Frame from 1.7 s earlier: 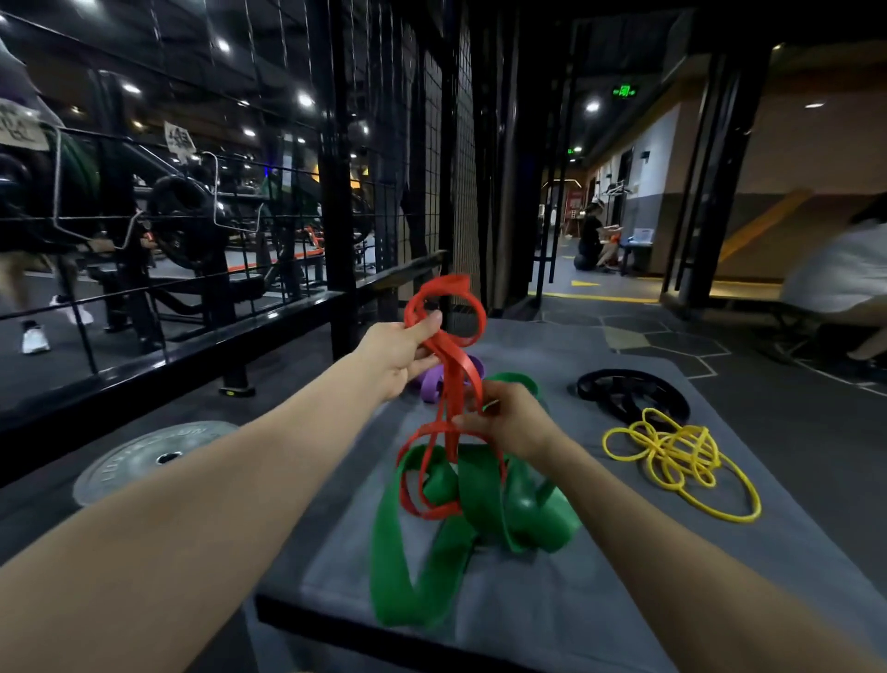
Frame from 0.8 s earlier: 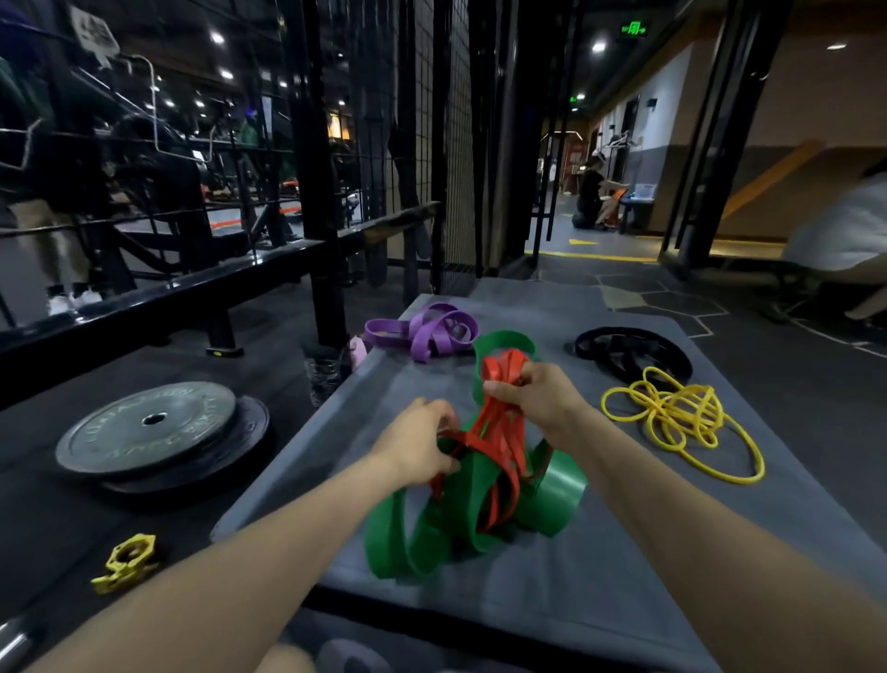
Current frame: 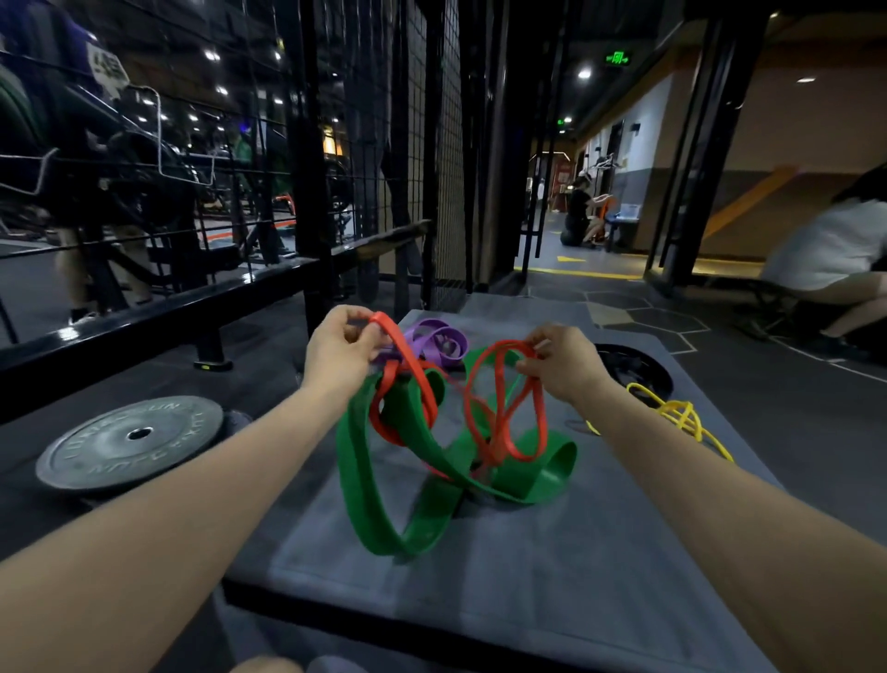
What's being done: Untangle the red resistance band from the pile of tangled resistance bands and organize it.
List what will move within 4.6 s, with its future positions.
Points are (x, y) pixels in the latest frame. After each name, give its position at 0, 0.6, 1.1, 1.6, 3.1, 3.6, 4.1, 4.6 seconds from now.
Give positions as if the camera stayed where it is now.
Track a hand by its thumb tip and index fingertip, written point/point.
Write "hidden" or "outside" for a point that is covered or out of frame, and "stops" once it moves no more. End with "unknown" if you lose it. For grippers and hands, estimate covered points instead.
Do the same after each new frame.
red resistance band: (478, 400) (454, 421) (453, 453) (417, 397) (414, 395) (403, 378) (453, 327) (445, 362)
left hand: (375, 321)/(374, 317) (446, 373)/(446, 364) (446, 399)/(422, 418) (354, 246)/(355, 253) (386, 335)/(392, 348) (379, 317)/(380, 323) (400, 319)/(396, 316) (452, 351)/(447, 332)
right hand: (516, 362)/(523, 349) (457, 380)/(450, 370) (470, 391)/(477, 398) (542, 425)/(547, 440) (499, 429)/(491, 428) (424, 476)/(433, 466) (496, 286)/(487, 286) (449, 318)/(443, 309)

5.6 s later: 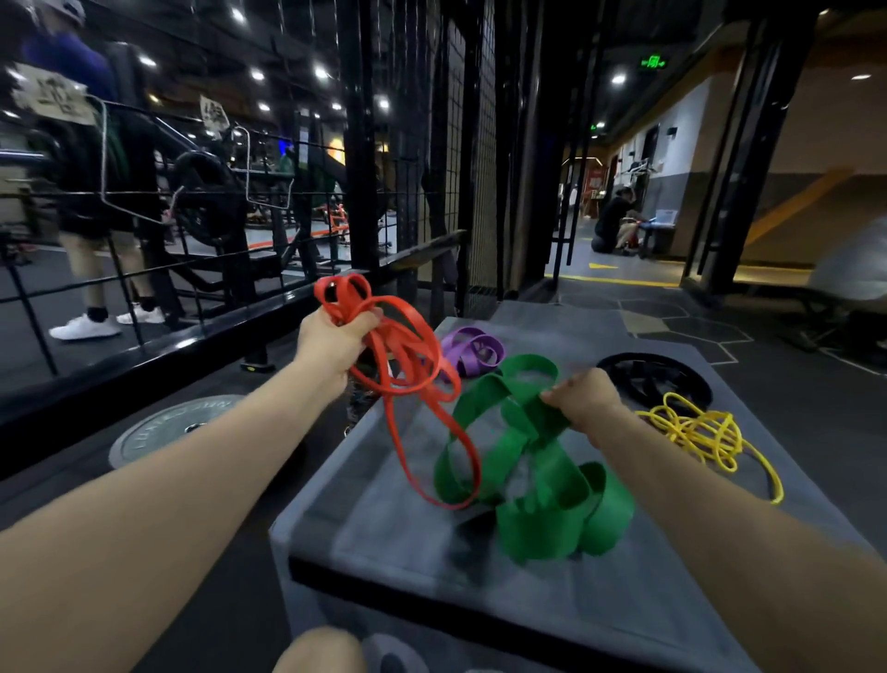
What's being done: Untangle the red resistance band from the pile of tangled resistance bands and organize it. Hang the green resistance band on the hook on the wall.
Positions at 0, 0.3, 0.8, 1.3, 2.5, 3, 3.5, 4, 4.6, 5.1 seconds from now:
red resistance band: (402, 361) (413, 338) (597, 316) (762, 385) (733, 554) stops
green resistance band: (534, 465) (526, 490) (526, 490) (526, 490) (526, 490) (517, 479) (503, 494) (522, 464) (511, 425) (455, 457)
left hand: (380, 316)/(373, 310) (403, 288)/(397, 287) (580, 271)/(575, 270) (734, 333)/(719, 333) (659, 496)/(656, 473) (470, 455)/(471, 434) (436, 473)/(432, 466) (477, 421)/(471, 373) (479, 391)/(462, 374) (372, 303)/(390, 294)
right hand: (541, 391)/(556, 392) (525, 398)/(526, 402) (647, 351)/(654, 345) (803, 399)/(790, 400) (737, 506)/(732, 492) (558, 454)/(563, 451) (522, 475)/(509, 456) (540, 370)/(507, 356) (506, 340)/(492, 324) (419, 338)/(405, 325)

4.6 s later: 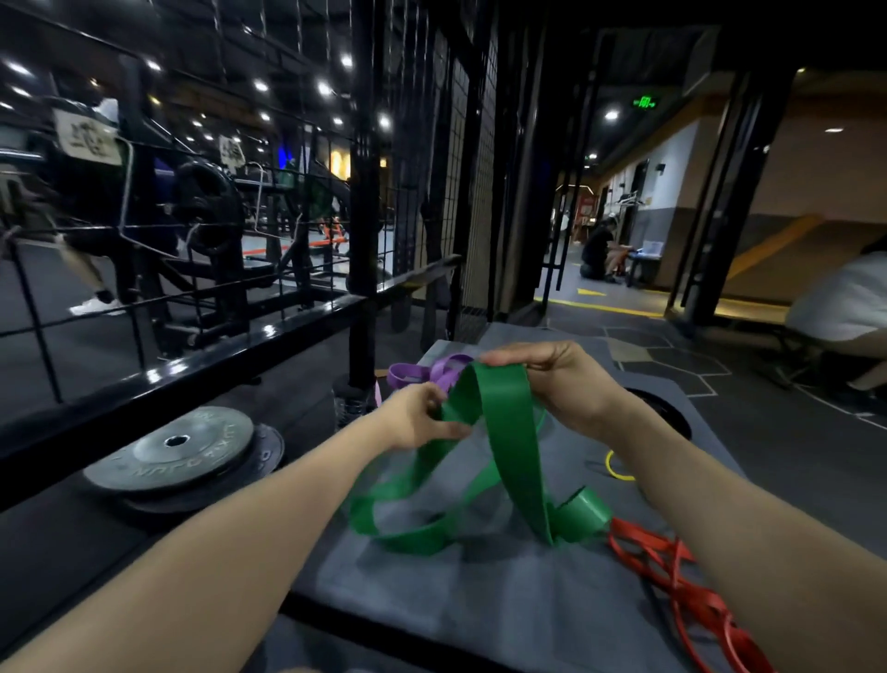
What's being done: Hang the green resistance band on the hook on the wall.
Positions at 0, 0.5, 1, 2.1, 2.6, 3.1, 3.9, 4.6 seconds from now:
green resistance band: (499, 458) (438, 490) (449, 486) (470, 280) (569, 40) outside hidden hidden
left hand: (470, 428)/(455, 409) (373, 340)/(391, 333) (410, 350)/(400, 352) (426, 223)/(422, 206) outside outside unknown
right hand: (500, 383)/(488, 371) (416, 375)/(403, 361) (444, 375)/(449, 387) (435, 210)/(452, 218) outside outside unknown

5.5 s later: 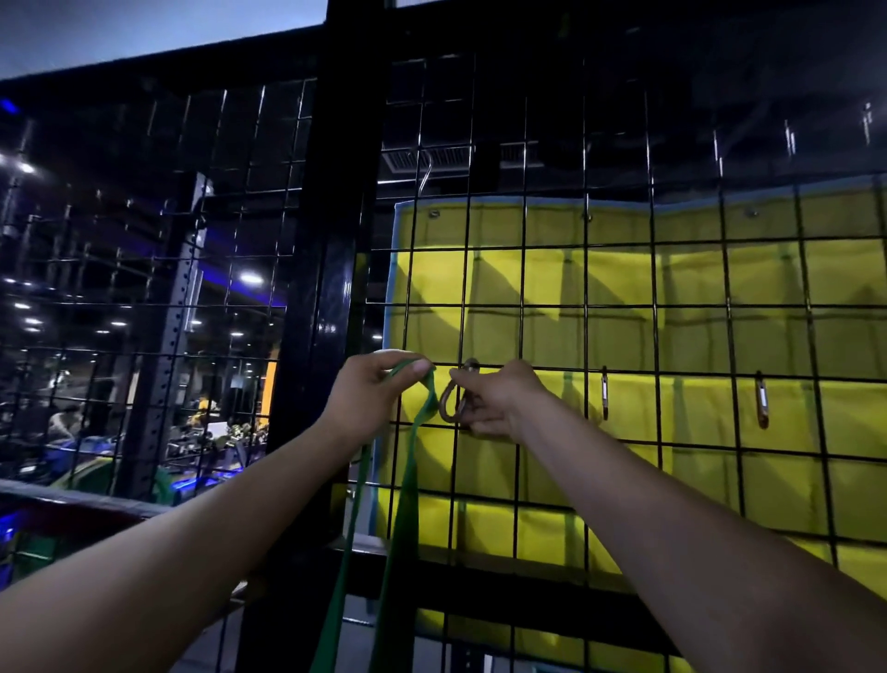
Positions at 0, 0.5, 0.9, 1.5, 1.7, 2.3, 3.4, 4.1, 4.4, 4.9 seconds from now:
green resistance band: (395, 513) (429, 499) (428, 500) (418, 506) (418, 506) (429, 503) (435, 548) (434, 550) (443, 543) (445, 547)
left hand: (425, 361)/(436, 361) (453, 340)/(461, 340) (447, 346)/(452, 359) (451, 362)/(449, 376) (449, 364)/(445, 380) (458, 354)/(449, 365) (455, 412)/(449, 417) (459, 418)/(464, 420) (463, 407)/(461, 403) (457, 413)/(467, 410)
right hand: (446, 376)/(465, 389) (458, 377)/(466, 390) (464, 376)/(467, 393) (453, 366)/(464, 392) (448, 366)/(468, 391) (466, 376)/(474, 389) (451, 366)/(473, 401) (453, 365)/(469, 396) (453, 366)/(465, 397) (463, 364)/(468, 393)

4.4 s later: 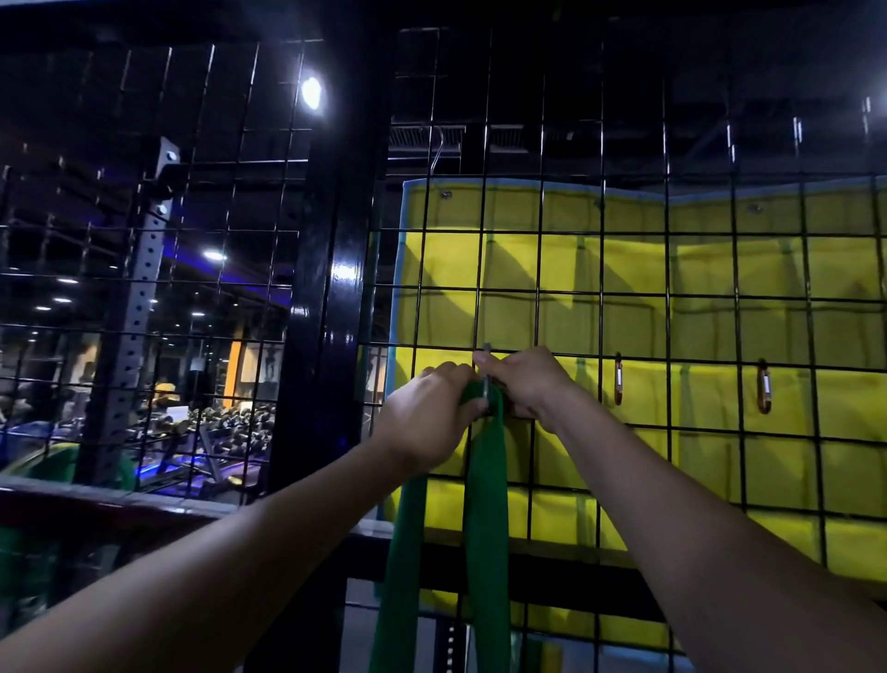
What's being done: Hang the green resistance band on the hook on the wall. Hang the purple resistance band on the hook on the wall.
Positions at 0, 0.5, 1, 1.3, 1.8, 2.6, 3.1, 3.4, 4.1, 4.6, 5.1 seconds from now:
green resistance band: (464, 527) (465, 531) (461, 533) (461, 527) (461, 523) (481, 571) (482, 651) outside outside outside outside
left hand: (482, 393)/(477, 388) (475, 399)/(483, 395) (466, 403)/(489, 391) (467, 406)/(489, 392) (463, 406)/(490, 388) (458, 404)/(484, 380) (456, 560)/(438, 473) (439, 645)/(442, 537) outside/(457, 595) outside unknown
right hand: (468, 351)/(477, 382) (478, 349)/(484, 379) (508, 356)/(500, 365) (498, 378)/(491, 379) (481, 380)/(484, 388) (517, 436)/(500, 395) (508, 620)/(529, 538) outside/(560, 586) outside/(513, 618) outside unknown

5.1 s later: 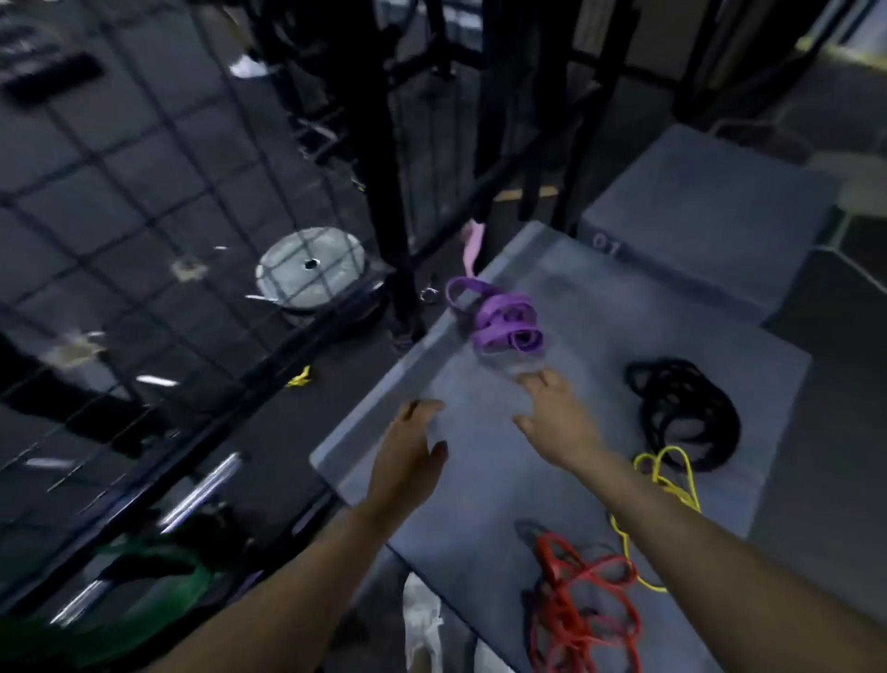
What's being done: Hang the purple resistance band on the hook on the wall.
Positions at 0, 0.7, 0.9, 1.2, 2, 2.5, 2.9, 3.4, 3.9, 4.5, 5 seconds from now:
purple resistance band: (499, 318) (499, 318) (492, 313) (489, 319) (465, 349) hidden hidden hidden hidden hidden hidden
left hand: (439, 437)/(438, 399) (478, 350)/(471, 325) (498, 348)/(482, 317) (483, 363)/(480, 356) (434, 298)/(429, 305) (86, 68)/(78, 75) unknown
right hand: (511, 415)/(517, 375) (511, 353)/(521, 333) (519, 340)/(524, 314) (514, 359)/(514, 353) (487, 287)/(484, 280) (170, 15)/(272, 75) unknown

